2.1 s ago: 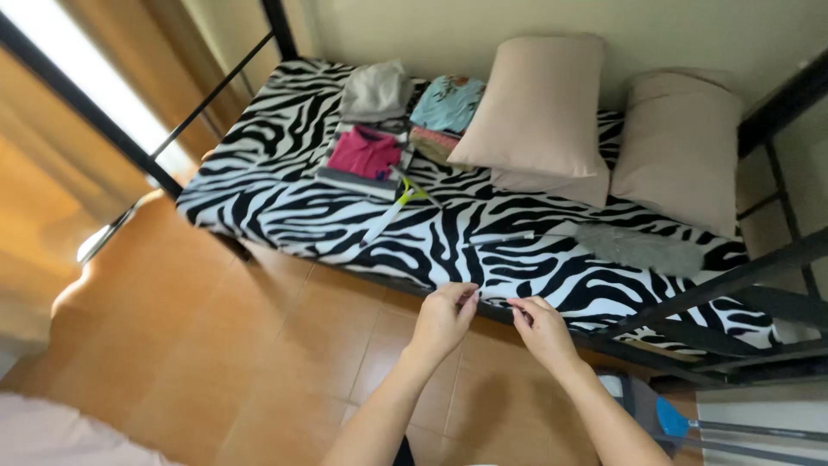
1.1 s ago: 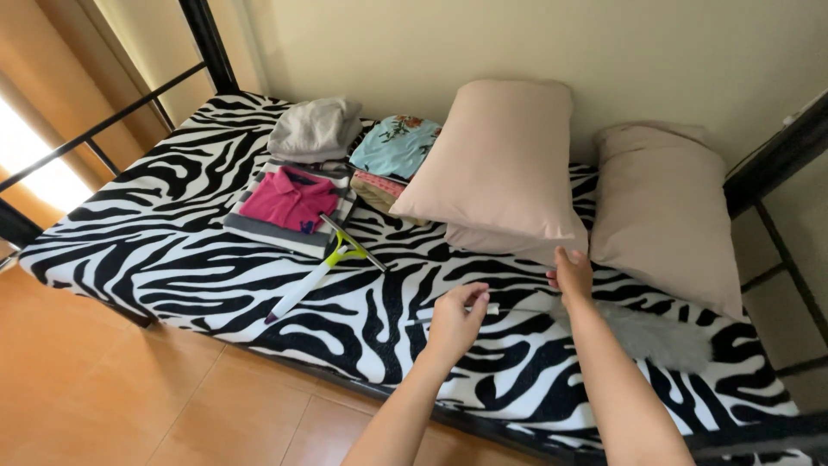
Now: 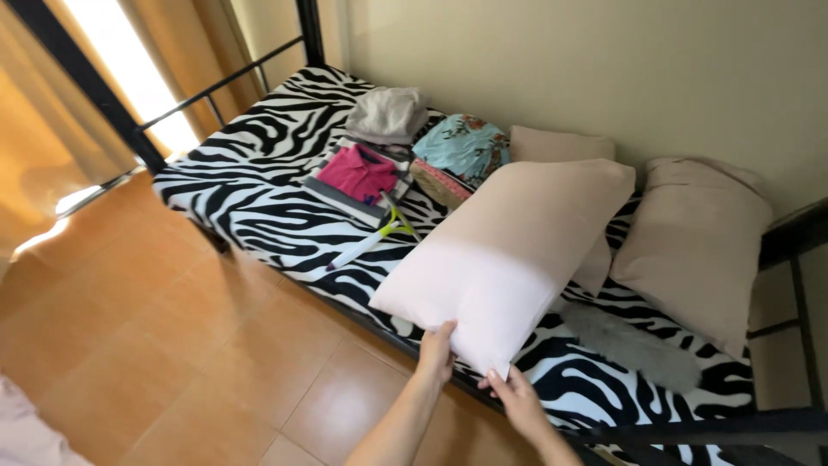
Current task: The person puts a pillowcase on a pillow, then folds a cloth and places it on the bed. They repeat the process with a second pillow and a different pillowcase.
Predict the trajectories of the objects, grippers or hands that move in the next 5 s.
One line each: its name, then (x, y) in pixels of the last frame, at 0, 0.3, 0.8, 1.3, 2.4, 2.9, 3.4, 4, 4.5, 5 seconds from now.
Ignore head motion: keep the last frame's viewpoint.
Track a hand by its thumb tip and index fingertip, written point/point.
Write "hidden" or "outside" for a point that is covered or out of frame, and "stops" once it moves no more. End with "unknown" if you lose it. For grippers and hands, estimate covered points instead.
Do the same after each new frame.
white pillow: (502, 256) (483, 265) (338, 323) (214, 262) (39, 316) (43, 134) (123, 141) (49, 117) outside (66, 110)
pale pink pillowcase: (502, 256) (483, 265) (338, 323) (214, 262) (39, 316) (43, 134) (105, 132) (39, 113) (0, 109) (69, 77)
left hand: (452, 320)/(453, 315) (446, 307)/(446, 301) (249, 360)/(255, 334) (167, 440)/(164, 446) (44, 230)/(56, 240) (110, 225)/(108, 219) (149, 224)/(154, 213) (88, 203)/(96, 202) (5, 138)/(26, 146) (31, 91)/(62, 98)
right hand: (496, 372)/(488, 372) (573, 308)/(527, 325) (426, 307)/(422, 310) (216, 317)/(233, 318) (108, 382)/(111, 368) (235, 254)/(240, 247) (173, 142)/(194, 152) (62, 104)/(88, 111) (36, 140)/(43, 164) (35, 144)/(43, 152)

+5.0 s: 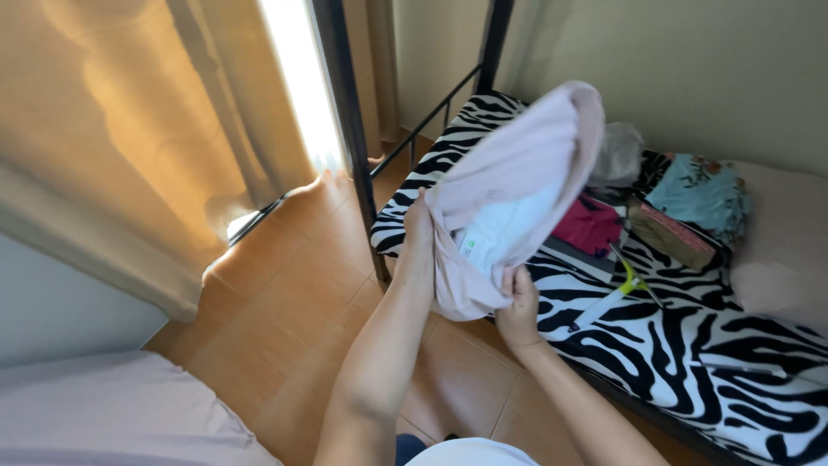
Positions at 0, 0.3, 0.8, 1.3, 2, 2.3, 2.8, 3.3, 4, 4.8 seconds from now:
white pillow: (505, 223) (494, 195) (480, 183) (433, 175) (439, 194) (469, 207) (446, 255) (437, 247) (469, 241) (438, 263)
pale pink pillowcase: (511, 188) (494, 157) (475, 153) (440, 138) (454, 140) (476, 155) (467, 184) (462, 168) (517, 145) (501, 195)
left hand: (422, 185)/(442, 188) (408, 162)/(437, 158) (421, 233)/(418, 233) (373, 203)/(388, 196) (383, 214)/(400, 202) (401, 220)/(423, 204) (395, 240)/(401, 247) (444, 211)/(438, 176) (502, 183)/(505, 152) (493, 144)/(489, 144)
right hand: (505, 271)/(498, 273) (511, 251)/(508, 264) (476, 230)/(485, 236) (433, 248)/(433, 243) (431, 254)/(423, 246) (442, 240)/(467, 258) (441, 259)/(441, 288) (433, 268)/(450, 291) (512, 192)/(548, 172) (474, 213)/(478, 223)

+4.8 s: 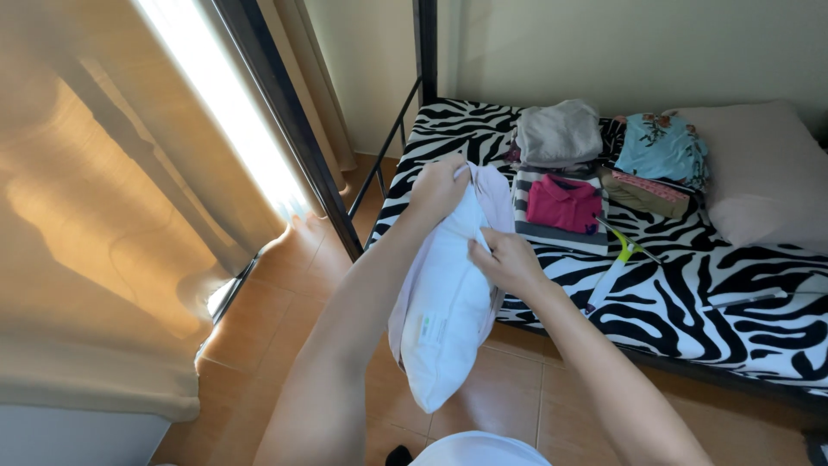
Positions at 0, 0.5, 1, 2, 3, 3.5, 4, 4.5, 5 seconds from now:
white pillow: (449, 298) (433, 304) (437, 277) (392, 286) (439, 185) (469, 193) (490, 190) (449, 216) (414, 247)
pale pink pillowcase: (489, 214) (485, 234) (483, 219) (440, 252) (395, 261) (410, 252) (424, 255) (393, 269) (451, 277)
left hand: (468, 167)/(463, 168) (457, 175)/(448, 177) (441, 216)/(432, 199) (349, 264)/(344, 246) (381, 218)/(386, 220) (439, 265)/(434, 268) (442, 298)/(433, 289) (397, 239)/(395, 229) (419, 229)/(379, 190)
right hand: (472, 241)/(477, 247) (460, 299)/(479, 298) (454, 243)/(460, 239) (442, 226)/(445, 224) (430, 269)/(449, 213) (439, 284)/(481, 224) (512, 232)/(520, 217) (444, 320)/(458, 274) (430, 239)/(460, 223)

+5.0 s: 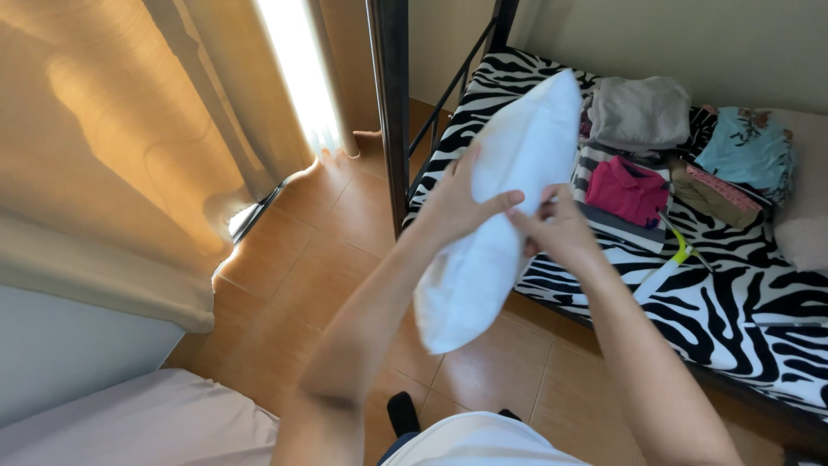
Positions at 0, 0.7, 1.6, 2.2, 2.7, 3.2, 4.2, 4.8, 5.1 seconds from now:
white pillow: (498, 214) (394, 275) (371, 264) (387, 293) (455, 261) (531, 240) (527, 230) (485, 239) (492, 251)
pale pink pillowcase: (528, 252) (467, 237) (478, 221) (479, 232) (578, 196) (655, 236) (641, 220) (607, 217) (626, 222)
left hand: (519, 198)/(473, 144) (386, 226)/(406, 211) (430, 227)/(420, 202) (457, 248)/(459, 246) (503, 263)/(502, 259) (528, 234)/(531, 234) (565, 208)/(573, 206) (514, 237)/(513, 230) (514, 233)/(519, 229)
right hand: (517, 208)/(548, 196) (450, 201)/(451, 184) (461, 207)/(454, 203) (462, 234)/(460, 226) (540, 205)/(547, 204) (601, 222)/(616, 220) (566, 260)/(570, 256) (541, 196)/(521, 200) (522, 210)/(528, 204)

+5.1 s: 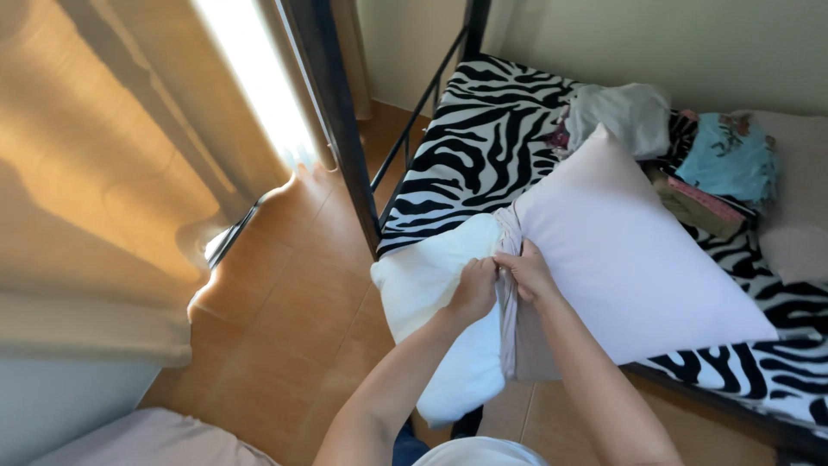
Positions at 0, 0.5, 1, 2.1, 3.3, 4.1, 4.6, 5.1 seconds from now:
white pillow: (466, 298) (443, 293) (454, 287) (460, 265) (445, 297) (428, 325) (407, 288) (450, 291)
pale pink pillowcase: (608, 265) (574, 273) (579, 280) (592, 273) (568, 279) (569, 265) (542, 290) (599, 315)
left hand: (489, 277)/(494, 273) (510, 257)/(505, 257) (505, 309)/(507, 282) (450, 226)/(453, 225) (457, 266)/(457, 260) (474, 300)/(462, 293) (536, 287)/(503, 255) (625, 278)/(586, 278)
right hand: (496, 252)/(503, 243) (493, 327)/(518, 319) (541, 287)/(534, 289) (540, 251)/(554, 227) (521, 280)/(525, 269) (577, 234)/(582, 228) (555, 250)/(545, 236) (624, 265)/(604, 254)

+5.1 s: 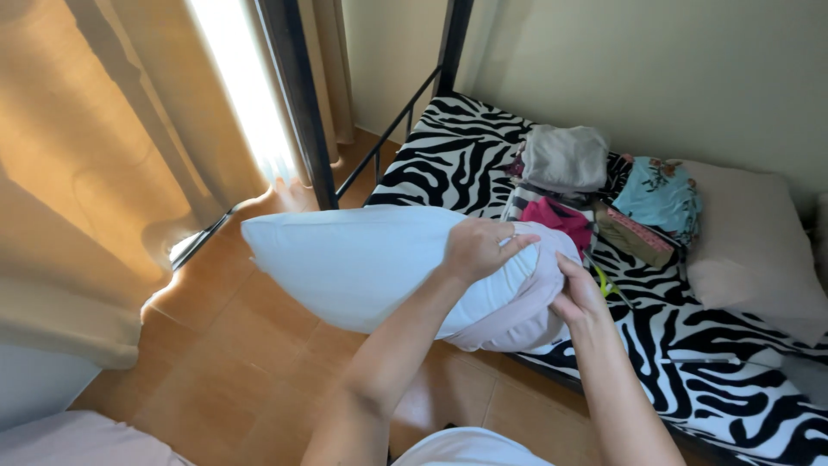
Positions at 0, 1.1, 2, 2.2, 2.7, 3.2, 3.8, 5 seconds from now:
white pillow: (401, 265) (475, 268) (473, 265) (478, 254) (486, 256) (492, 273) (499, 275) (490, 322)
pale pink pillowcase: (533, 298) (584, 303) (576, 340) (585, 332) (595, 344) (662, 304) (636, 308) (636, 308)
left hand: (536, 241)/(509, 246) (579, 278)/(562, 285) (525, 221)/(509, 234) (544, 218)/(527, 230) (512, 196)/(495, 219) (523, 221)/(507, 236) (520, 253)/(510, 243) (415, 310)/(420, 325)
right hand: (553, 253)/(539, 246) (607, 301)/(618, 290) (614, 327)/(629, 308) (593, 318)/(624, 300) (655, 354)/(655, 349) (776, 255)/(788, 254) (585, 296)/(621, 283) (602, 345)/(603, 336)

